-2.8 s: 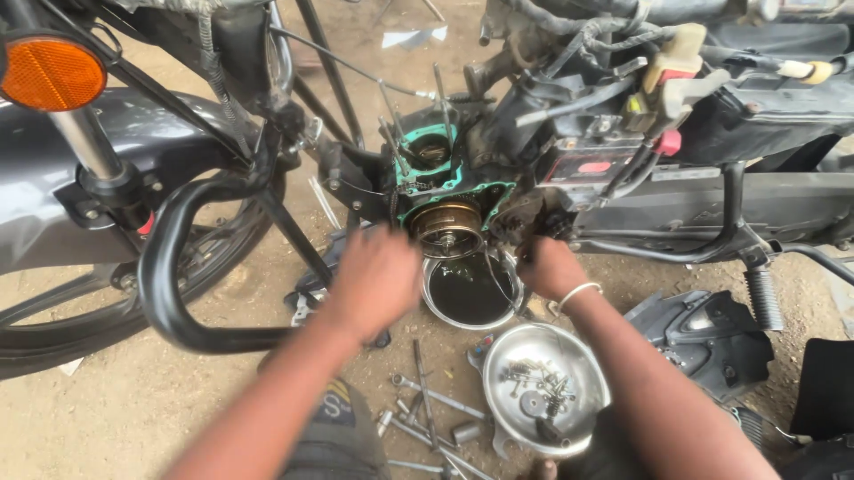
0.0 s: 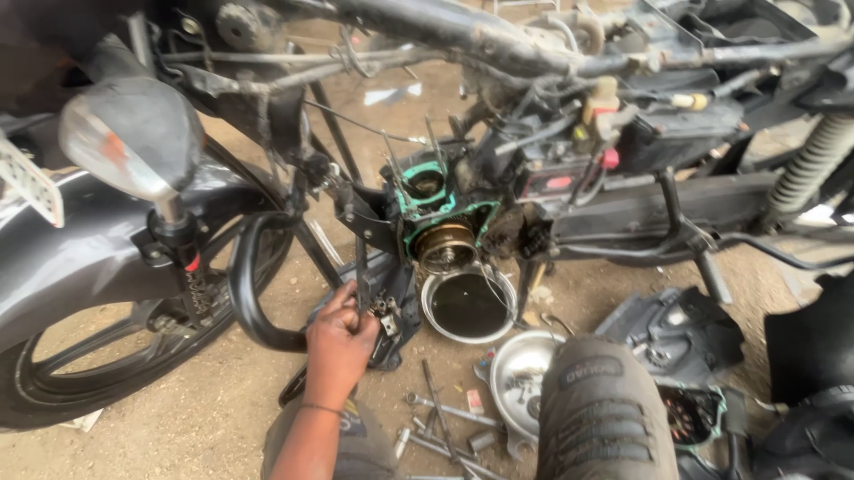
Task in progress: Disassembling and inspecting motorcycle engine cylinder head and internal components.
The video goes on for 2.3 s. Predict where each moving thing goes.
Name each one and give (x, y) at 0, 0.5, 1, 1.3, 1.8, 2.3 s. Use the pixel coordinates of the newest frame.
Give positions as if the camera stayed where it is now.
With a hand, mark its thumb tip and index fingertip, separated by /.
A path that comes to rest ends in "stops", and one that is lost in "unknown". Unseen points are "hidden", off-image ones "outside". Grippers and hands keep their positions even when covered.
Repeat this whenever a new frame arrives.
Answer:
left hand: (369, 317)/(347, 341) (367, 321)/(350, 342) (393, 308)/(328, 259) (388, 308)/(340, 267) (375, 298)/(356, 271) (313, 183)/(336, 188)

